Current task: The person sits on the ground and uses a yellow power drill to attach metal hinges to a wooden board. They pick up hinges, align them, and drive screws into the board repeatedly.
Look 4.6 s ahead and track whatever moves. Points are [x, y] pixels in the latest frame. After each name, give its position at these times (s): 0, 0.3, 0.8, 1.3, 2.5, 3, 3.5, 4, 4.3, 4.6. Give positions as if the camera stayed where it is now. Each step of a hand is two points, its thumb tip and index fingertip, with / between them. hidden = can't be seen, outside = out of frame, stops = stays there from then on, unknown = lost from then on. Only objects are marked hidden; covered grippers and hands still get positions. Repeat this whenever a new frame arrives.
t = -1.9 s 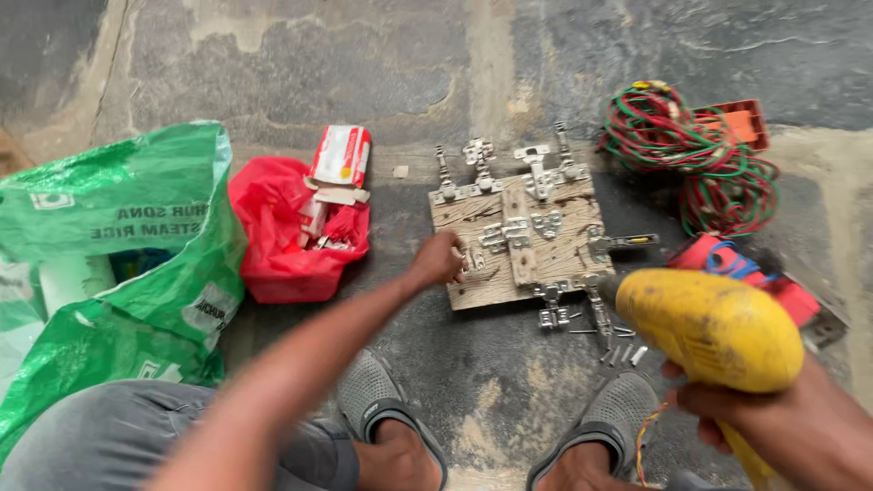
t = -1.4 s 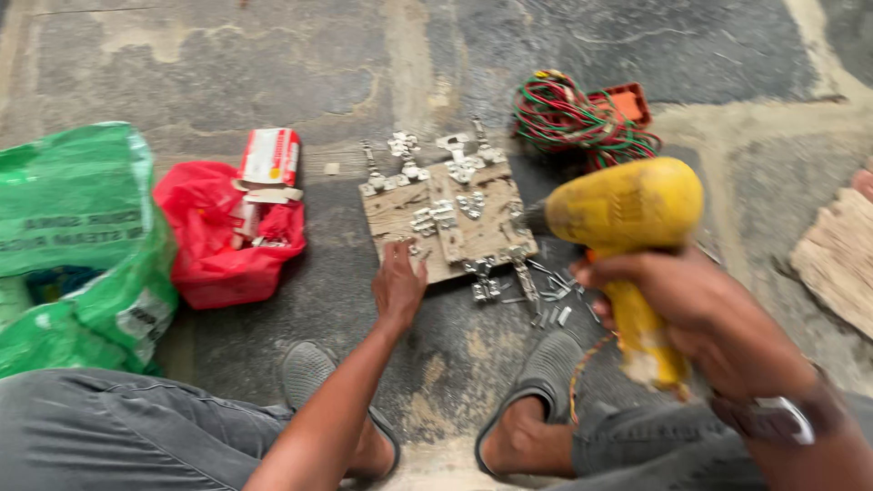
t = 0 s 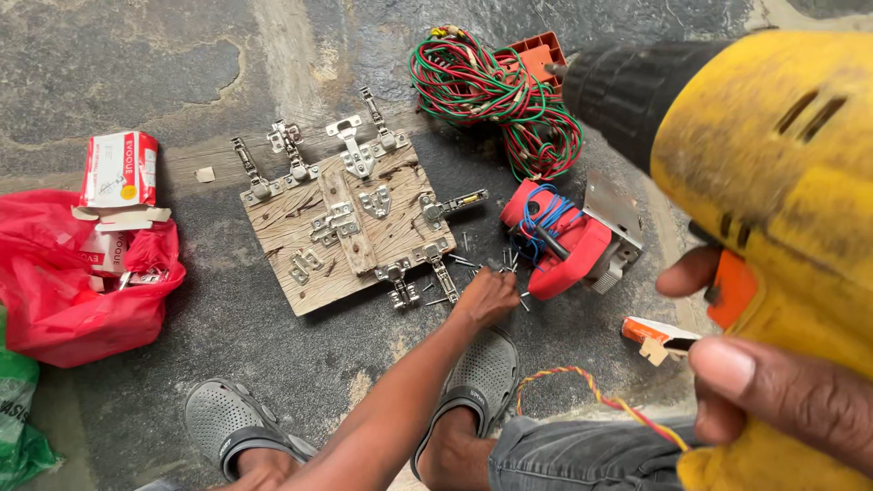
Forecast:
yellow power drill: [777, 205] [732, 199] [542, 270] [496, 350] [429, 328] [370, 310] [366, 282] [340, 265] [370, 278] [379, 295]
small metal screw: hidden hidden [420, 307] [397, 291] [378, 267] [362, 262] [349, 257] hidden hidden hidden
left hand: [504, 295]/[499, 295] [519, 306]/[518, 303] [407, 303]/[411, 306] [371, 271]/[393, 283] [374, 269]/[380, 257] [349, 259]/[355, 247] [345, 256]/[349, 246] [363, 236]/[365, 233] [355, 247]/[354, 237] [358, 252]/[360, 242]
right hand: [716, 354]/[720, 287] [657, 319]/[664, 258] [502, 325]/[488, 298] [472, 396]/[460, 370] [416, 376]/[414, 349] [361, 352]/[359, 336] [365, 322]/[364, 307] [343, 313]/[341, 294] [365, 321]/[363, 293] [368, 340]/[368, 318]

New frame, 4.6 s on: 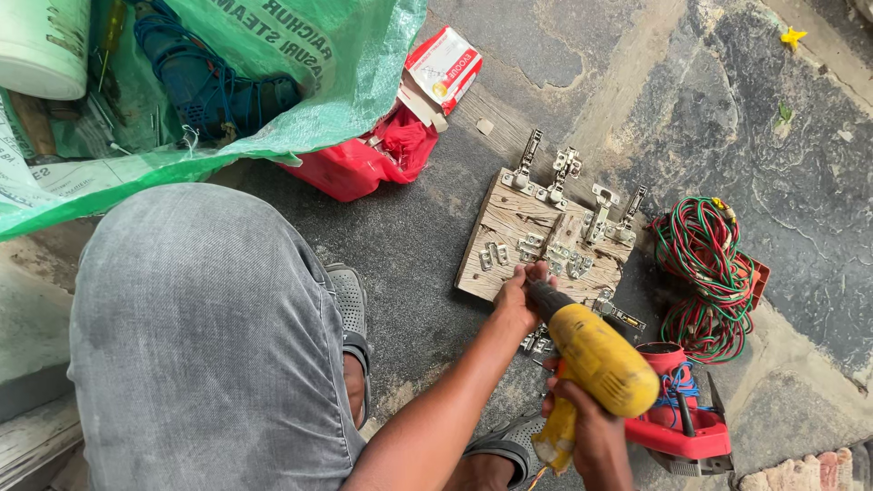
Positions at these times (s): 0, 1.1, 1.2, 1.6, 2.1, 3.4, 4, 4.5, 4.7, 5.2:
yellow power drill: [595, 364] [574, 346] [573, 346] [576, 340] [577, 306] [578, 280] [563, 271] [558, 269] [556, 264] [588, 272]
left hand: [516, 269]/[529, 268] [508, 274]/[521, 267] [509, 271]/[523, 266] [510, 269]/[522, 263] [518, 258]/[520, 255] [518, 259]/[519, 253] [515, 252]/[520, 247] [502, 256]/[518, 255] [489, 237]/[494, 249] [617, 242]/[613, 258]
right hand: [556, 382]/[556, 361] [542, 366]/[541, 345] [540, 367]/[540, 346] [543, 365]/[544, 341] [550, 342]/[549, 319] [561, 323]/[557, 308] [551, 314]/[551, 298] [548, 312]/[546, 293] [552, 309]/[551, 289] [563, 306]/[572, 302]

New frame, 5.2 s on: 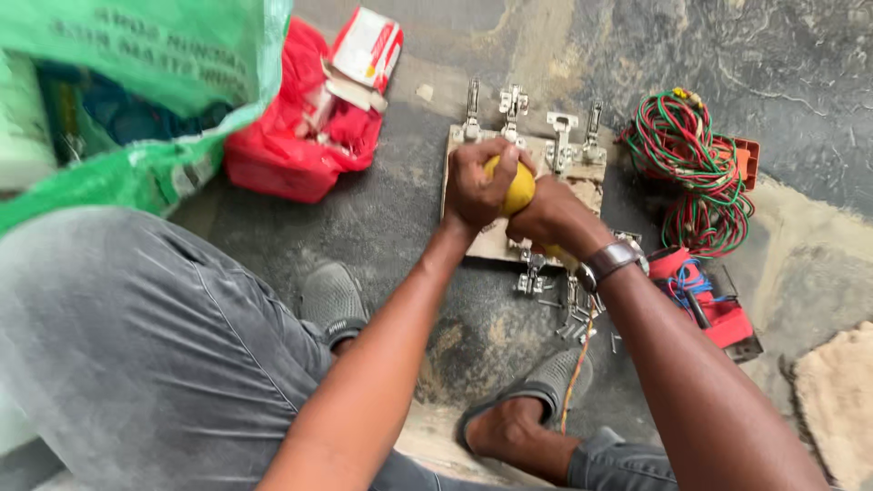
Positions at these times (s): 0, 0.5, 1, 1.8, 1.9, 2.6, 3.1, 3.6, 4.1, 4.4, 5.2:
yellow power drill: [516, 191] [505, 200] [495, 203] [497, 202] [491, 206] [486, 195] [490, 201] [490, 204] [491, 205] [490, 205] [511, 245]
left hand: [515, 149]/[526, 167] [497, 167]/[515, 179] [485, 176]/[503, 179] [485, 174]/[504, 185] [482, 176]/[501, 188] [476, 161]/[494, 175] [484, 169]/[501, 182] [487, 171]/[504, 182] [486, 173]/[503, 185] [487, 173]/[503, 184] [531, 186]/[530, 198]
right hand: [513, 233]/[522, 228] [516, 236]/[523, 231] [514, 230]/[520, 225] [504, 230]/[505, 238] [496, 235]/[501, 239] [494, 236]/[502, 229] [493, 240]/[500, 237] [494, 243]/[500, 239] [493, 245]/[502, 243] [491, 245]/[501, 239] [487, 278]/[491, 278]

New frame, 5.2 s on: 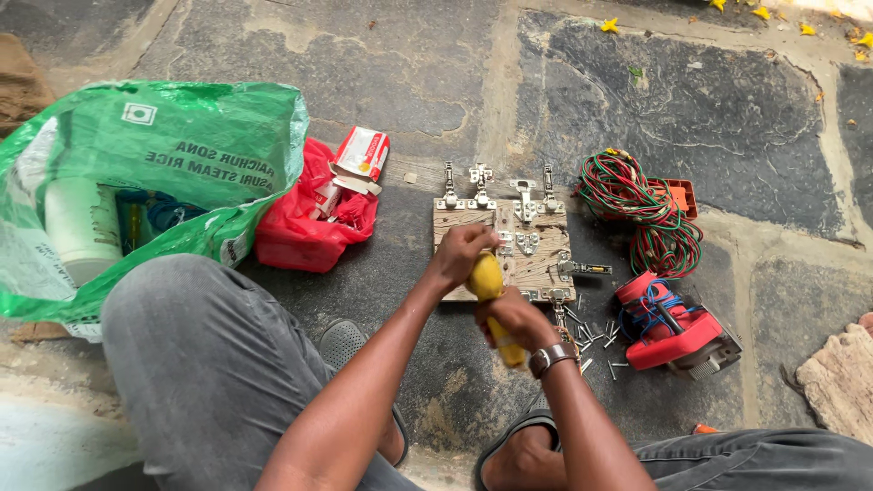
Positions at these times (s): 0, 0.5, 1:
yellow power drill: [487, 284] [521, 308] [530, 339]
left hand: [491, 231]/[496, 242] [389, 71]/[453, 61] [321, 100]/[389, 73]
right hand: [472, 315]/[477, 316] [526, 331]/[545, 309] [538, 354]/[560, 332]

